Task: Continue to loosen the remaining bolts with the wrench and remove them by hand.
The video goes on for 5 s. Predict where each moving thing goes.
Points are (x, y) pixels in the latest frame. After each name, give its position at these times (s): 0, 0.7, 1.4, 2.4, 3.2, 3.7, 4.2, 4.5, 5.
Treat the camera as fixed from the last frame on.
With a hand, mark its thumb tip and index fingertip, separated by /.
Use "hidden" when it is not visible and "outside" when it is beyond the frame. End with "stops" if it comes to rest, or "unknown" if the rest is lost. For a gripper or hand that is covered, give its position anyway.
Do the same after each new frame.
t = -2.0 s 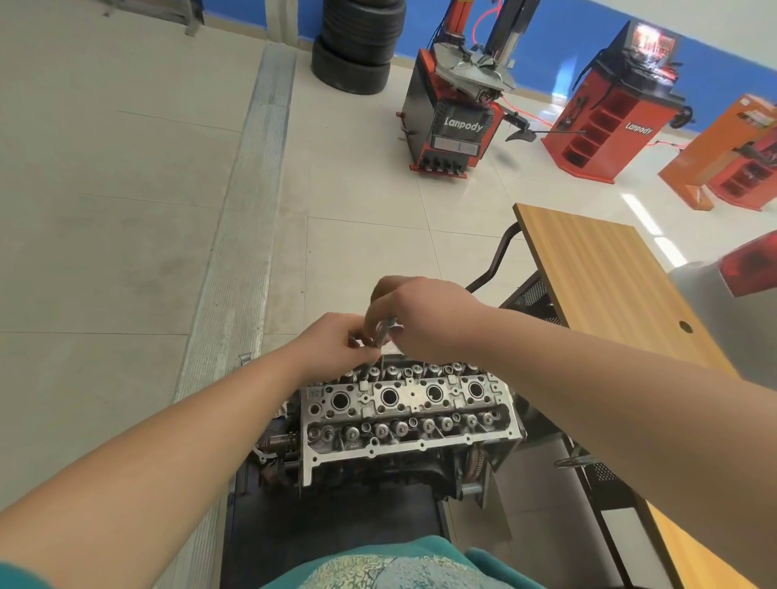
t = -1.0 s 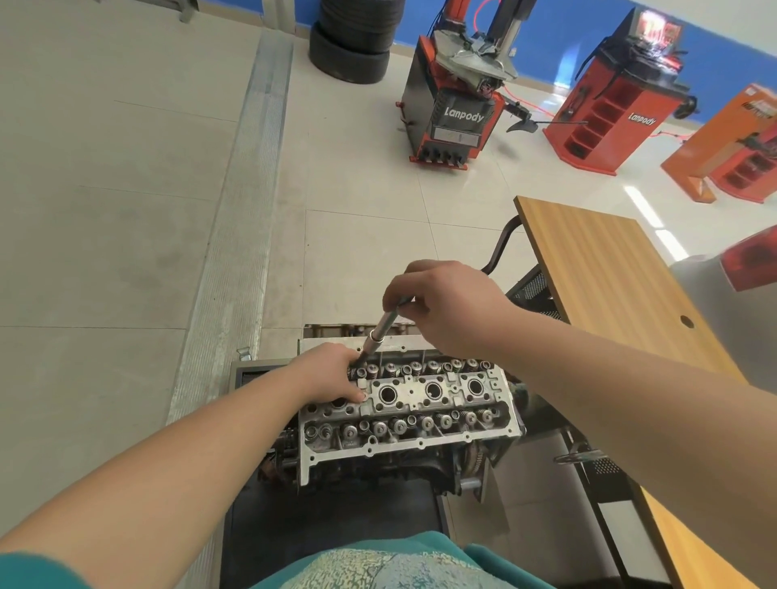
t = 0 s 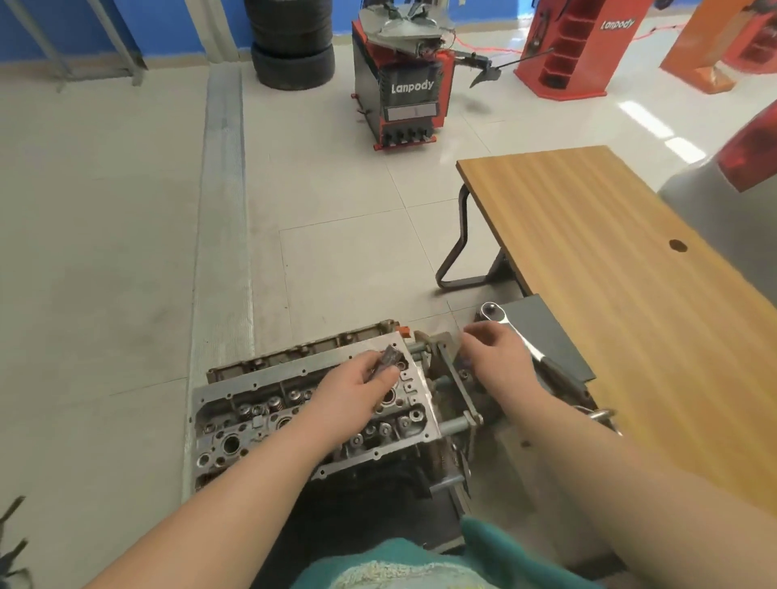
ratchet wrench with black and red handle: (534, 352) (519, 368) (402, 427) (190, 492) (234, 386) (174, 380) (248, 401) (255, 403) (245, 390)
long steel socket extension with bit: (384, 363) (412, 390) (316, 413) hidden (126, 446) (133, 439) (135, 435) (137, 432) (139, 428)
left hand: (396, 365)/(399, 366) (432, 390)/(425, 382) (306, 386)/(320, 435) (175, 441)/(196, 472) (214, 459)/(211, 436) (190, 449)/(190, 432) (147, 360)/(173, 350) (146, 364)/(165, 351) (156, 359)/(157, 377)
right hand: (459, 333)/(461, 330) (506, 354)/(491, 341) (341, 372)/(363, 424) (99, 527)/(156, 497) (139, 417)/(157, 404) (112, 405)/(162, 387) (223, 428)/(218, 388) (310, 407)/(309, 403) (322, 357)/(296, 372)

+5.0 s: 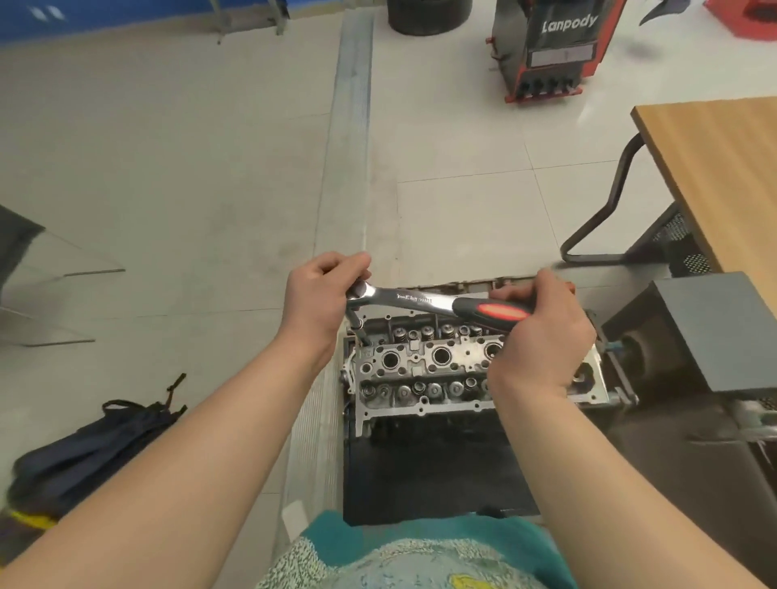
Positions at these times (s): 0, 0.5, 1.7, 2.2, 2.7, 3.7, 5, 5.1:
ratchet wrench with black and red handle: (442, 302) (448, 261) (305, 227) (391, 310) (405, 280) (692, 278) (757, 291) (757, 291)
left hand: (367, 258)/(370, 275) (357, 257)/(360, 264) (349, 295)/(310, 261) (354, 288)/(329, 270) (357, 304)/(357, 287) (358, 298)/(355, 294) (363, 302)/(357, 297) (360, 306)/(360, 299)
right hand: (531, 282)/(502, 292) (523, 244)/(503, 269) (286, 224)/(292, 227) (323, 261)/(360, 296) (325, 279)/(367, 289) (646, 285)/(614, 242) (469, 260)/(462, 248) (374, 290)/(392, 274)

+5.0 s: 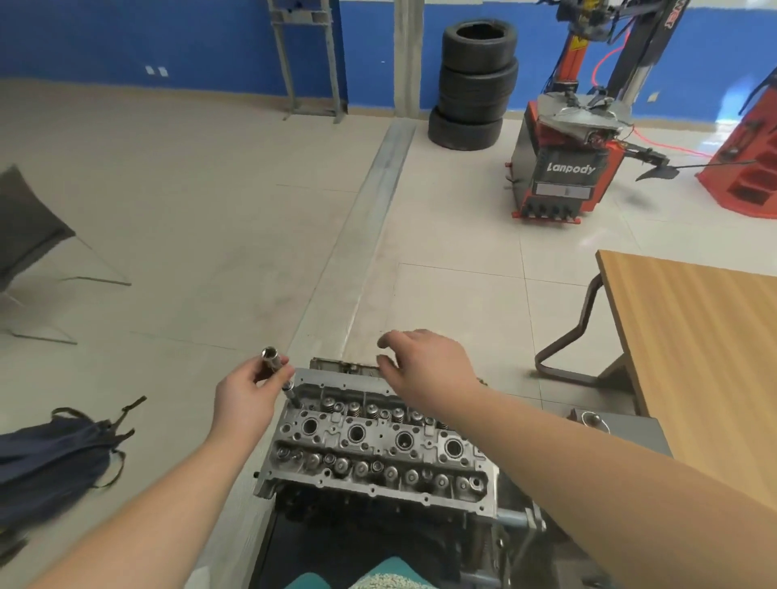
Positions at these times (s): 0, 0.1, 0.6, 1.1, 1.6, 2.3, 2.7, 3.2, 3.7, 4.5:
long steel socket extension with bit: (283, 378) (281, 375) (278, 371) (276, 367) stops
left hand: (291, 367)/(288, 362) (288, 370)/(289, 364) (285, 374)/(290, 365) (284, 378)/(281, 378) (290, 381)/(278, 388) (292, 385)/(290, 374) (292, 390)/(289, 376) (292, 385)/(290, 371) (291, 388)/(282, 374) (291, 383)/(283, 368)
right hand: (379, 352)/(381, 340) (287, 359)/(314, 349) (283, 363)/(263, 365) (279, 361)/(268, 357) (266, 369)/(258, 360) (265, 351)/(282, 349) (262, 350)/(287, 355) (266, 344)/(289, 349) (273, 357)/(279, 352) (258, 350)/(285, 343)

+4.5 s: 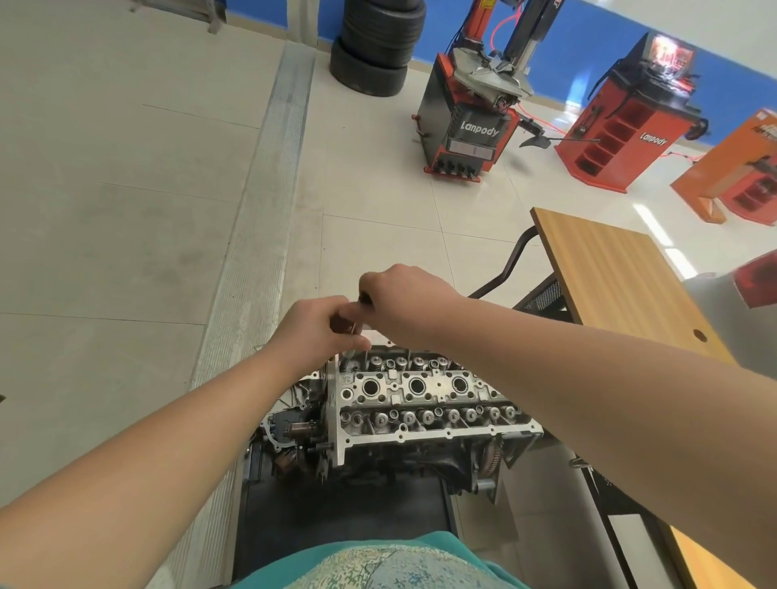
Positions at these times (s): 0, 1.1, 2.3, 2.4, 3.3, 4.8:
left hand: (368, 344)/(358, 330) (368, 339)/(378, 336) (369, 341)/(368, 329) (376, 347)/(372, 329) (363, 343)/(370, 325) (371, 357)/(360, 335)
right hand: (352, 312)/(374, 302) (367, 329)/(351, 308) (346, 320)/(348, 292) (354, 306)/(373, 304) (383, 317)/(366, 323) (350, 323)/(363, 324)

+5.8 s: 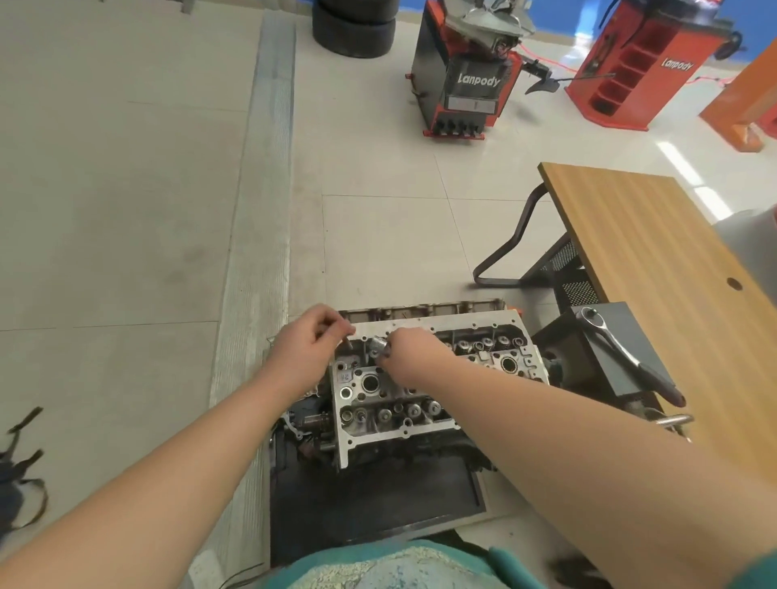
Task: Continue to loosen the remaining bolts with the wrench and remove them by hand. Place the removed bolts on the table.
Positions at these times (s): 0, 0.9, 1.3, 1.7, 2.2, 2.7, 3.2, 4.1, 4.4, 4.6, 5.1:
long steel socket extension with bit: (388, 351) (447, 306) (438, 338) (472, 289) (488, 331) (526, 276) (524, 335) (720, 472) outside outside outside
bunch of long dark bolts: hidden (393, 333) (372, 356) (452, 341) (430, 352) (503, 339) (479, 350) (667, 391) outside outside outside
left hand: (345, 319)/(346, 328) (400, 303)/(413, 321) (383, 333)/(387, 325) (455, 301)/(472, 311) (442, 334)/(438, 319) (525, 310)/(517, 313) (496, 329)/(488, 321) (663, 409)/(682, 400) (763, 467)/(751, 443) outside outside
right hand: (387, 359)/(396, 364) (422, 305)/(435, 316) (435, 341)/(446, 348) (448, 293)/(470, 299) (475, 348)/(480, 342) (498, 281)/(523, 299) (517, 347)/(516, 334) (681, 388)/(669, 404) outside/(762, 454) outside outside

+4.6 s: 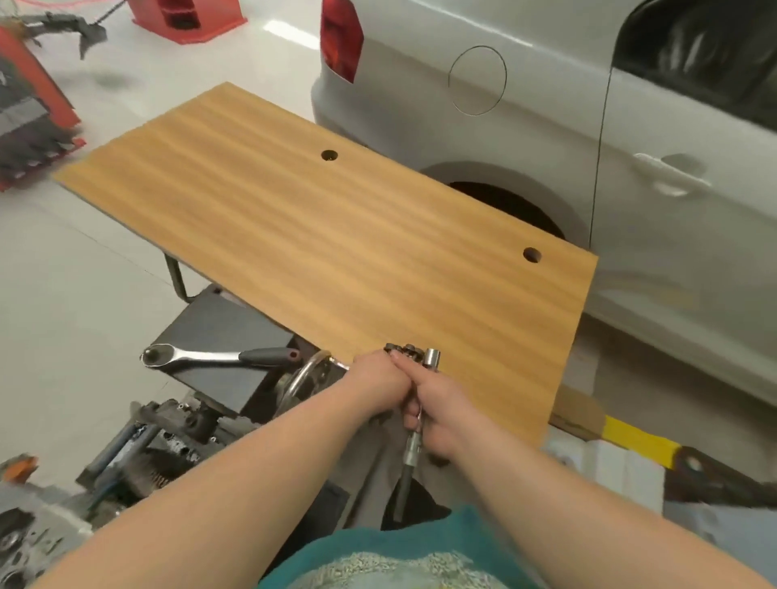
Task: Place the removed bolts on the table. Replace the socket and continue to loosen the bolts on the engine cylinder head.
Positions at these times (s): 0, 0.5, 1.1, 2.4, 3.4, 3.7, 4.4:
ratchet wrench with black and red handle: (223, 357) (223, 357) (223, 357) (223, 357) (158, 408) outside outside
long steel socket extension with bit: (415, 431) (449, 323) (450, 326) (478, 307) (225, 406) outside outside
bunch of long dark bolts: (404, 358) (433, 308) (435, 314) (449, 309) hidden hidden hidden
left hand: (402, 372)/(399, 370) (437, 326)/(427, 317) (433, 324)/(430, 300) (425, 310)/(420, 303) outside outside unknown
right hand: (386, 355)/(394, 376) (428, 316)/(436, 316) (442, 327)/(444, 311) (461, 309)/(471, 289) (173, 432)/(198, 423) outside unknown

